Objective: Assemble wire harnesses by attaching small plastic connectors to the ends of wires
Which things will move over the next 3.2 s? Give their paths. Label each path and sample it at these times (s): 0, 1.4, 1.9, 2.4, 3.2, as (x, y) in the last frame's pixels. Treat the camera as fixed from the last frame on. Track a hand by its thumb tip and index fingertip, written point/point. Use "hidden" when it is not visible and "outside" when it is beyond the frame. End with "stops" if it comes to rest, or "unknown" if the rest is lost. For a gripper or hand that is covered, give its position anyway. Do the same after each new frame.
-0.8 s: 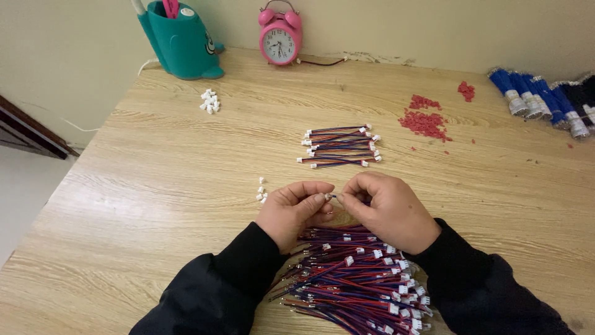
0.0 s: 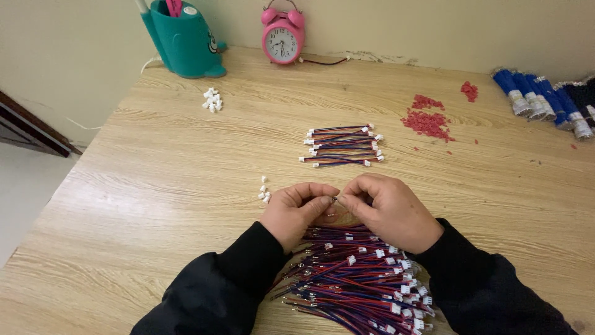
red and blue wire pair: (341, 197) (338, 188) (338, 189) (338, 190) (344, 161)
small white plastic connector: (333, 198) (325, 189) (326, 190) (327, 191) (315, 162)
left hand: (329, 199)/(334, 191) (321, 189)/(325, 182) (321, 188)/(325, 182) (322, 190)/(327, 185) (315, 178)/(311, 153)
right hand: (343, 200)/(345, 202) (340, 193)/(342, 195) (342, 192)/(345, 195) (341, 195)/(344, 196) (370, 210)/(371, 210)

